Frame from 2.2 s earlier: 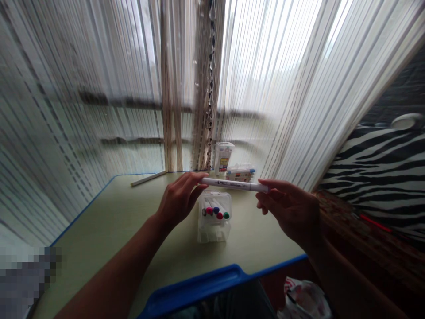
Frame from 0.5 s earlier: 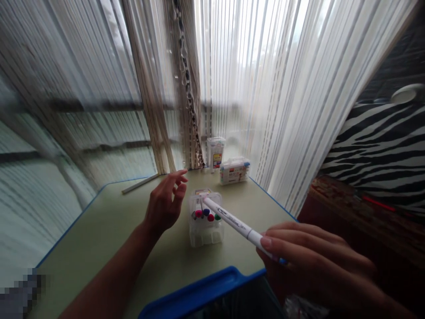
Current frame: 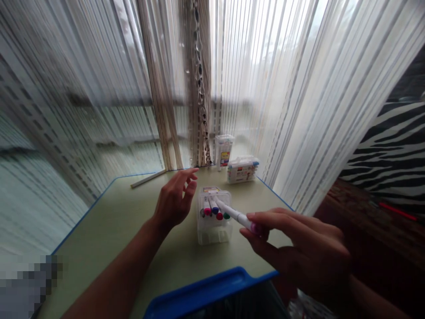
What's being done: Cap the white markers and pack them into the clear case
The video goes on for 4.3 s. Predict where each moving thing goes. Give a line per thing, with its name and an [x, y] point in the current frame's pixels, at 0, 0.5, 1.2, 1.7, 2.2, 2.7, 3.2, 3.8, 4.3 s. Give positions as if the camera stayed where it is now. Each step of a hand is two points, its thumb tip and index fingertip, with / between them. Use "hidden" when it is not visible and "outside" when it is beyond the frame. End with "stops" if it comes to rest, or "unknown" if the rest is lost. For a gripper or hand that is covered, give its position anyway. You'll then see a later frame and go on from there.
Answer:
white marker with light purple ends: [236, 215] [221, 210] [221, 206] stops
white marker with yellow ends: [148, 179] [148, 179] [148, 179] [148, 179] [150, 181] [178, 178] [200, 178] [204, 172] [203, 172]
left hand: [194, 182]/[199, 173] [195, 182]/[200, 174] [189, 179]/[193, 175] [169, 185]/[169, 183] [152, 184]/[144, 178] [170, 184]/[172, 183] [201, 183]/[197, 176] [185, 173]/[189, 170] [191, 174]/[191, 173]
right hand: [250, 230]/[249, 223] [223, 214]/[222, 212] [226, 168]/[226, 169] [218, 175]/[216, 177] [218, 178]/[215, 178] [217, 176]/[217, 182] [217, 169]/[217, 174] [221, 166]/[217, 167] [218, 170]/[216, 168]

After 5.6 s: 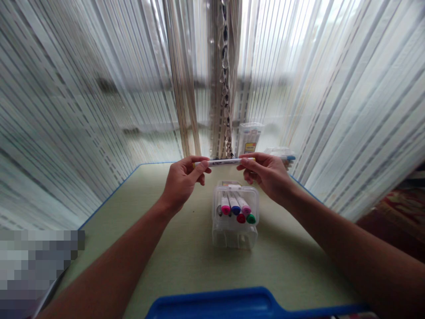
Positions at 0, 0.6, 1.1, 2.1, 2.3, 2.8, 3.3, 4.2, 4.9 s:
left hand: [211, 164]/[210, 162] [202, 159]/[209, 160] [202, 161]/[207, 156] [201, 160]/[207, 157] [203, 160]/[207, 157] [216, 168]/[211, 163] [211, 164]/[209, 158] stops
right hand: [241, 161]/[239, 159] [248, 154]/[241, 154] [253, 153]/[243, 152] [251, 153]/[243, 152] [251, 154]/[243, 152] [240, 165]/[241, 160] [243, 159]/[241, 156] [243, 159]/[241, 158] [242, 158]/[242, 160]

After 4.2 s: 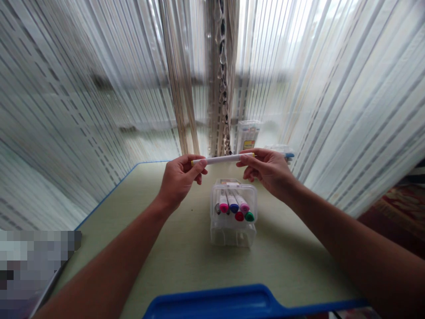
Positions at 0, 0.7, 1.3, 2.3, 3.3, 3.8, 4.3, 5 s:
left hand: [210, 162]/[207, 161] [208, 162]/[207, 160] [198, 158]/[203, 157] [203, 160]/[207, 159] [211, 164]/[208, 164] [197, 158]/[206, 160] [208, 164]/[209, 164] [208, 161]/[209, 166]
right hand: [241, 157]/[239, 156] [241, 156]/[240, 158] [250, 154]/[241, 153] [247, 153]/[239, 154] [239, 159]/[240, 159] [250, 156]/[241, 155] [243, 156]/[239, 157] [239, 157]/[238, 158]

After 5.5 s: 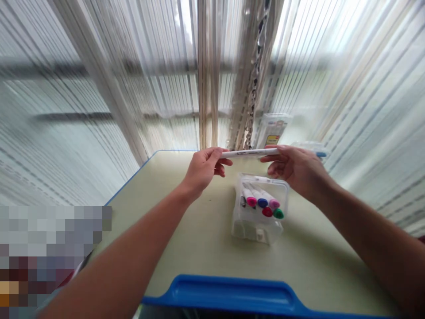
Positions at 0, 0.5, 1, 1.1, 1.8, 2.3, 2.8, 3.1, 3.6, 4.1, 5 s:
white marker with yellow ends: [249, 152] [249, 155] [249, 152] [249, 152] [249, 148] [247, 150] [243, 149] [239, 147] [254, 157] [262, 166] [241, 147]
left hand: [222, 148]/[229, 153] [241, 159]/[234, 159] [233, 152]/[231, 154] [230, 151]/[230, 153] [228, 148]/[229, 146] [243, 153]/[237, 145] [242, 149]/[239, 138] [238, 145]/[233, 136] [260, 169]/[261, 149] [269, 177]/[273, 159] [231, 135]/[226, 142]
right hand: [274, 148]/[266, 150] [265, 155]/[266, 155] [270, 148]/[266, 151] [271, 148]/[265, 149] [275, 149]/[267, 147] [267, 154]/[262, 153] [261, 161]/[259, 155] [258, 165]/[256, 159] [255, 170]/[254, 162] [256, 168]/[254, 162] [261, 160]/[255, 156]

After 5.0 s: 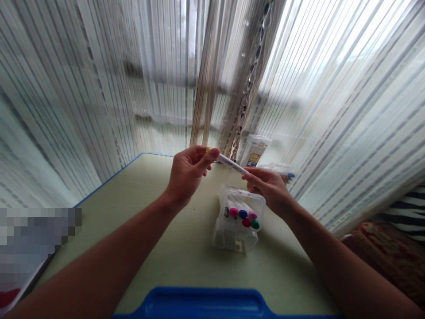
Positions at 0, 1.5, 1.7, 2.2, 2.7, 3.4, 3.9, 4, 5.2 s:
white marker with yellow ends: [229, 162] [237, 171] [237, 173] [240, 172] [239, 173] [238, 175] [239, 174] [239, 174] [244, 165]
left hand: [222, 152]/[217, 156] [223, 181]/[222, 178] [224, 181]/[222, 178] [225, 181]/[227, 177] [223, 180]/[227, 177] [223, 179]/[228, 178] [223, 179]/[228, 177] [223, 179]/[228, 177] [219, 168]/[227, 161]
right hand: [245, 176]/[240, 171] [251, 174]/[247, 168] [249, 178]/[247, 171] [250, 175]/[253, 170] [246, 181]/[246, 168] [247, 184]/[249, 171] [247, 183]/[248, 171] [247, 183]/[248, 170] [253, 176]/[258, 161]

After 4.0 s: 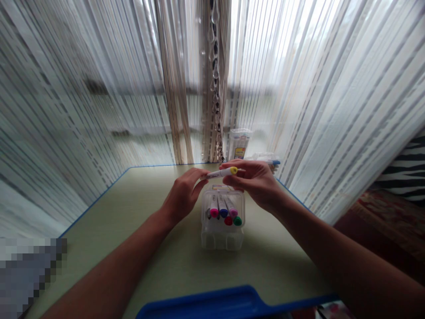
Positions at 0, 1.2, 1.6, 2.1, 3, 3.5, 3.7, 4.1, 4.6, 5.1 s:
white marker with yellow ends: [221, 173] [223, 163] [225, 165] [233, 167] [241, 211] [226, 203] stops
left hand: [207, 181]/[212, 178] [197, 171]/[206, 162] [199, 173]/[204, 163] [206, 178]/[209, 163] [198, 175]/[200, 163] [199, 176]/[201, 164] [200, 176]/[202, 164] [200, 177]/[202, 166] [198, 181]/[198, 186] [201, 179]/[212, 179]
right hand: [223, 181]/[224, 169] [229, 173]/[232, 158] [232, 172]/[235, 160] [253, 170]/[250, 160] [257, 232]/[253, 223] [231, 214]/[227, 209] [230, 215]/[227, 210] [246, 224]/[246, 218] [253, 247]/[252, 247] [239, 246]/[231, 233]

